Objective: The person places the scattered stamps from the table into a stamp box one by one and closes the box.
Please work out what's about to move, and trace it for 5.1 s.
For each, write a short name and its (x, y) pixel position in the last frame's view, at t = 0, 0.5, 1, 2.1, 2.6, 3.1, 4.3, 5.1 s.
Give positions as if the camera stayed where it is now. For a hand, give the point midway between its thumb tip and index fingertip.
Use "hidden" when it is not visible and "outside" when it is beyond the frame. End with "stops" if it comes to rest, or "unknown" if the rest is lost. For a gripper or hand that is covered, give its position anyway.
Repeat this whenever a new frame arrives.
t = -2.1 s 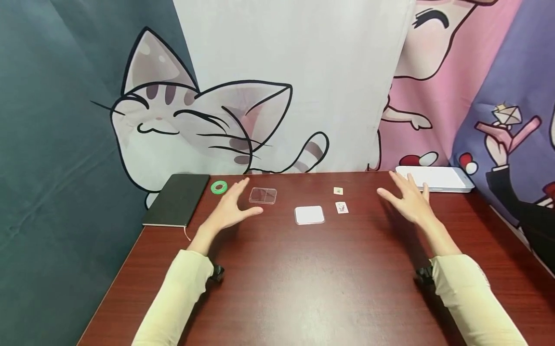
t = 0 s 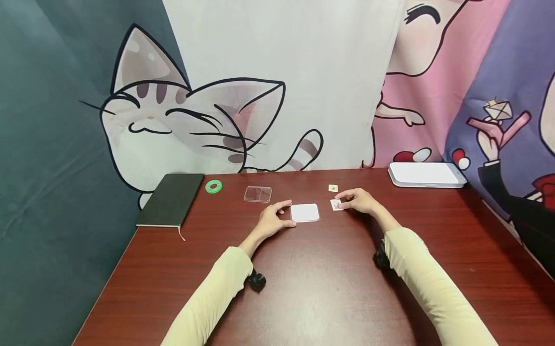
white stamp with a red picture: (336, 205) (337, 205) (338, 204) (337, 202) (314, 202) (301, 208) stops
right hand: (338, 204) (339, 205) (341, 204) (341, 197) (318, 197) (304, 203) (302, 207) (302, 208)

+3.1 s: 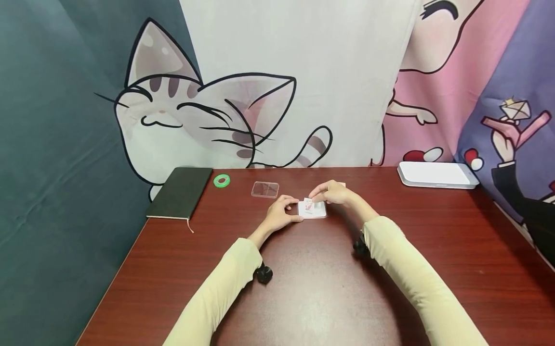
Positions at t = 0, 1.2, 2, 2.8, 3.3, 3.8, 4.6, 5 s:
right hand: (311, 200) (310, 204) (310, 205) (311, 205) (321, 193) (345, 183) stops

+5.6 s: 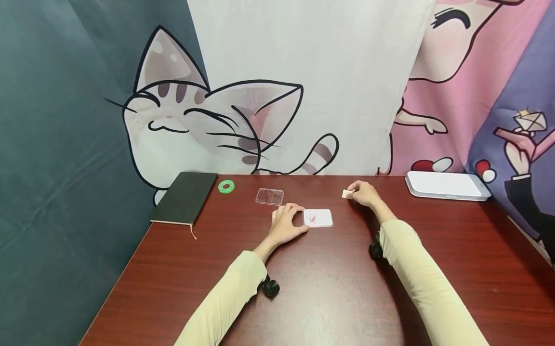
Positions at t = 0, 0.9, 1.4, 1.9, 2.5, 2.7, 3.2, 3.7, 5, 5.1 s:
small yellowish stamp with a green picture: (347, 194) (346, 194) (335, 198) (329, 212) stops
right hand: (349, 194) (348, 192) (338, 197) (328, 210) stops

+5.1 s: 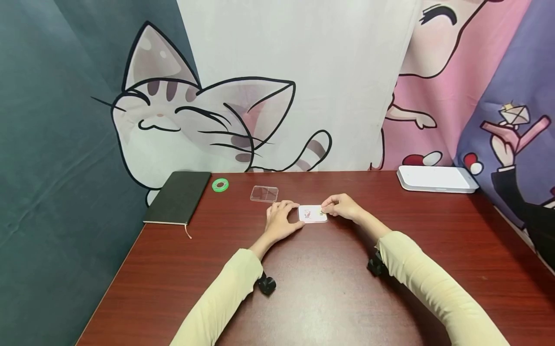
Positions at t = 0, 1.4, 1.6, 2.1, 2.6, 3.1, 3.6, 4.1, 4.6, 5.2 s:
clear plastic box lid: (265, 194) (265, 194) (265, 194) (265, 194) (264, 195) (265, 195) (264, 194) (268, 190) (296, 192) (312, 212)
left hand: (301, 215) (251, 185) (251, 186) (253, 190) (253, 194) (253, 194) (253, 194) (259, 190) (286, 196) (302, 212)
right hand: (322, 210) (294, 173) (283, 177) (274, 184) (271, 193) (270, 196) (270, 195) (277, 191) (304, 193) (321, 212)

